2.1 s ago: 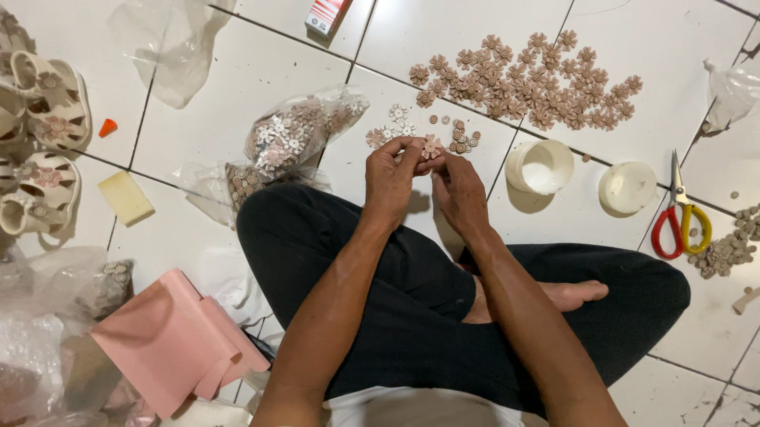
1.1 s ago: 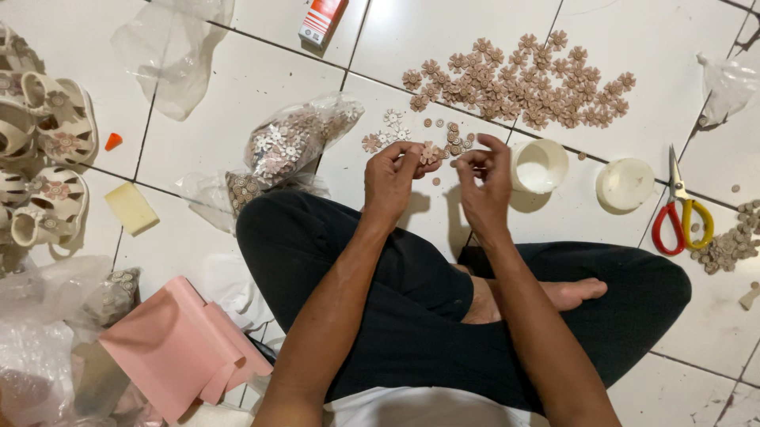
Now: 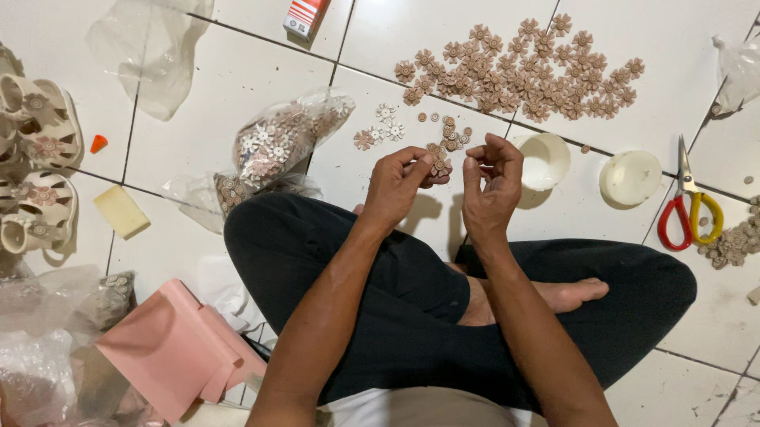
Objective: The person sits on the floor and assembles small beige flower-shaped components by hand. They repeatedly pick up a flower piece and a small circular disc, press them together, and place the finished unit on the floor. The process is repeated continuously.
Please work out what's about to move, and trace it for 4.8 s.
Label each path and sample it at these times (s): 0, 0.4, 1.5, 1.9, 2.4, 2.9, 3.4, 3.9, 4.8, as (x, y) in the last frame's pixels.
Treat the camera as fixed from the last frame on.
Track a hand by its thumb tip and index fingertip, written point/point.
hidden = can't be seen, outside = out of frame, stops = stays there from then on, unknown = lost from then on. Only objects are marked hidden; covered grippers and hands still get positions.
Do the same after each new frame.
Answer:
beige flower piece: (438, 161) (437, 170) (440, 174) (438, 176) (437, 172) (439, 168) (540, 139) (643, 103) hidden
left hand: (431, 157)/(441, 165) (432, 160)/(441, 166) (440, 170)/(441, 174) (437, 171)/(437, 178) (436, 166)/(434, 167) (436, 160)/(437, 167) (432, 174)/(430, 167) (431, 167)/(433, 155) (383, 144)/(387, 135)
right hand: (465, 160)/(485, 138) (442, 169)/(465, 138) (449, 170)/(465, 141) (444, 169)/(459, 141) (446, 169)/(460, 139) (453, 165)/(467, 135) (552, 138)/(584, 108) (628, 99)/(668, 73) (440, 187)/(444, 171)

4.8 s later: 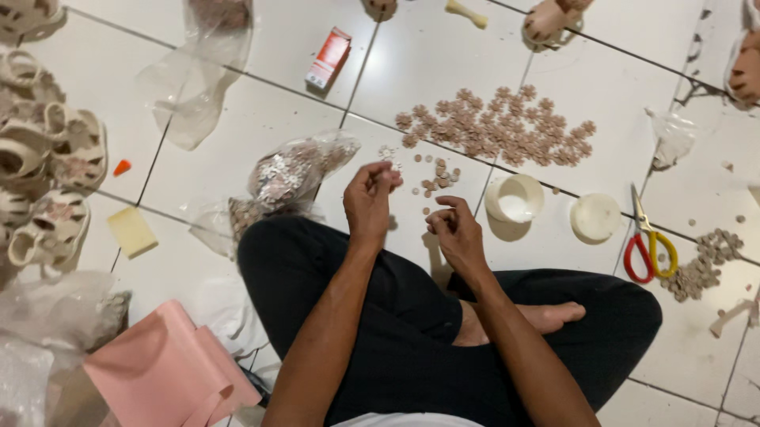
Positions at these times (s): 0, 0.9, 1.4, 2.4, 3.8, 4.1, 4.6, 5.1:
beige flower piece with white back: (393, 170) (386, 163) (434, 196) (418, 201) (432, 191) stops
left hand: (387, 172)/(390, 166) (381, 157)/(387, 175) (426, 189)/(426, 188) (416, 192)/(418, 191) (426, 186)/(432, 185) (427, 186)/(433, 188) (423, 183)/(430, 187) (417, 182)/(424, 184)
right hand: (434, 214)/(437, 200) (387, 178)/(379, 146) (447, 197)/(456, 177) (487, 198)/(501, 188) (432, 207)/(436, 191) (431, 205)/(436, 189) (494, 200)/(514, 187) (495, 205)/(508, 218)

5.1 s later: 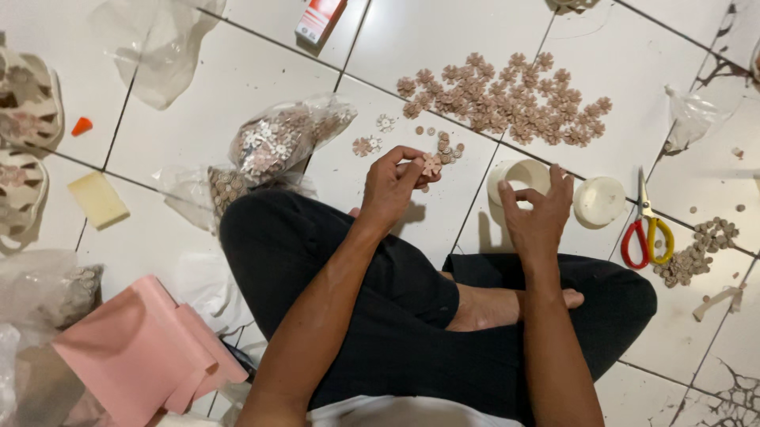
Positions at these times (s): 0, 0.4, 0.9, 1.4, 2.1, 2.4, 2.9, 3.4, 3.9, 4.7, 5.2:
beige flower piece with white back: (431, 164) (435, 165) (434, 166) (436, 170) (416, 155) (424, 162) (437, 172) (436, 177) (440, 180) (442, 188) (439, 187)
left hand: (421, 158)/(427, 159) (426, 160)/(433, 161) (428, 163)/(432, 164) (428, 166)/(432, 167) (405, 152)/(412, 151) (415, 156)/(421, 156) (428, 165)/(435, 168) (433, 168)/(440, 170) (434, 170)/(440, 171) (440, 182)/(437, 182) (436, 178)/(435, 178)
right hand: (501, 185)/(512, 199) (455, 191)/(451, 169) (436, 185)/(435, 164) (435, 187)/(438, 177) (420, 198)/(419, 173) (435, 188)/(444, 163) (451, 180)/(473, 164) (448, 178)/(467, 161) (460, 179)/(475, 158) (452, 181)/(462, 160) (449, 186)/(463, 160)

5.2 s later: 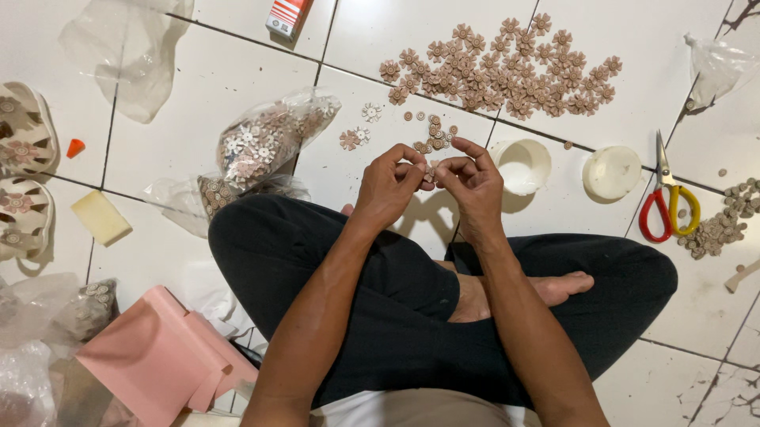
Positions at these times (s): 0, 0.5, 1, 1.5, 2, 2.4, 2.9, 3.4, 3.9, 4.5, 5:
beige flower piece with white back: (430, 174) (431, 174) (431, 177) (427, 173) (423, 165) (423, 165) (428, 166) (426, 165) (572, 109) (592, 103) hidden
right hand: (439, 173)/(454, 144) (442, 166)/(449, 143) (442, 169)/(450, 146) (447, 163)/(457, 142) (448, 165)/(453, 146) (435, 172)/(448, 144) (437, 173)/(449, 144) (437, 171)/(451, 143) (565, 108)/(592, 82) (592, 99)/(616, 75) (596, 108)/(621, 81)

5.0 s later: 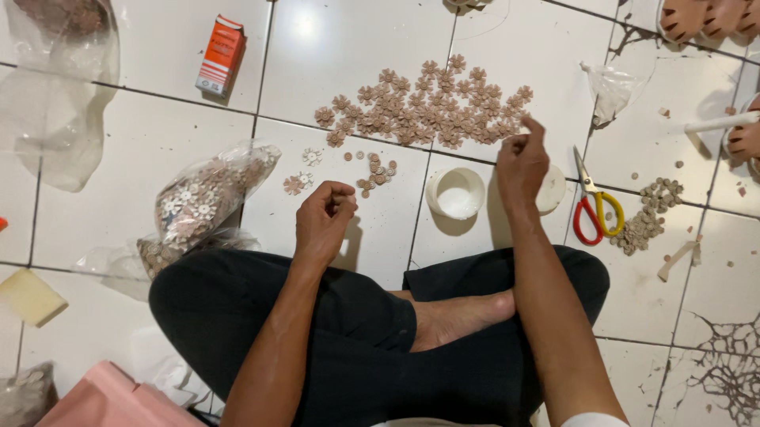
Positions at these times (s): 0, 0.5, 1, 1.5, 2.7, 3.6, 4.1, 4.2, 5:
beige flower piece: (293, 185) (293, 185) (282, 184) (270, 182) (372, 208) (352, 192) stops
white plastic glue jar: (456, 193) (456, 193) (456, 193) (456, 193) (456, 193) (426, 184) stops
left hand: (351, 200)/(353, 195) (335, 187)/(337, 199) (247, 180)/(266, 175) (229, 178)/(233, 174) (362, 208)/(360, 207) (339, 194)/(342, 190) (340, 194)/(342, 186) (338, 188)/(346, 184) (334, 187)/(345, 185)
right hand: (509, 137)/(525, 112) (457, 167)/(465, 152) (341, 191)/(344, 169) (283, 186)/(284, 142) (375, 211)/(388, 176) (400, 208)/(417, 177) (395, 197)/(408, 185) (397, 197)/(413, 184) (394, 197)/(407, 190)

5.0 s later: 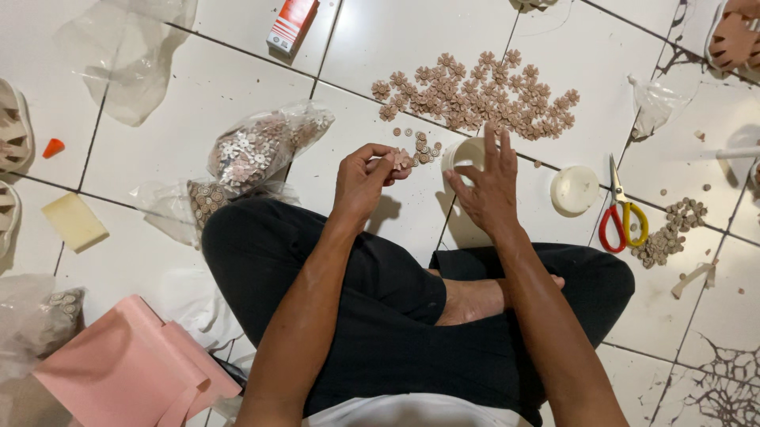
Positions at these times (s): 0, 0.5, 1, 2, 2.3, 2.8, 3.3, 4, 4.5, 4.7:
beige flower piece: (401, 160) (406, 155) (411, 160) (412, 164) (413, 166) (412, 163) (387, 138) (404, 146) (405, 159) (410, 163)
left hand: (393, 152)/(402, 152) (395, 150)/(404, 151) (405, 158)/(409, 158) (408, 159)/(413, 158) (407, 165)/(413, 160) (401, 170)/(406, 163) (377, 142)/(382, 134) (392, 144)/(399, 140) (395, 158)/(400, 155) (401, 160)/(406, 160)
right hand: (444, 171)/(455, 167) (448, 184)/(449, 173) (422, 180)/(416, 161) (431, 182)/(424, 164) (424, 184)/(415, 160) (435, 183)/(427, 167) (423, 174)/(432, 147) (406, 168)/(409, 157) (434, 168)/(452, 143) (428, 168)/(448, 139)

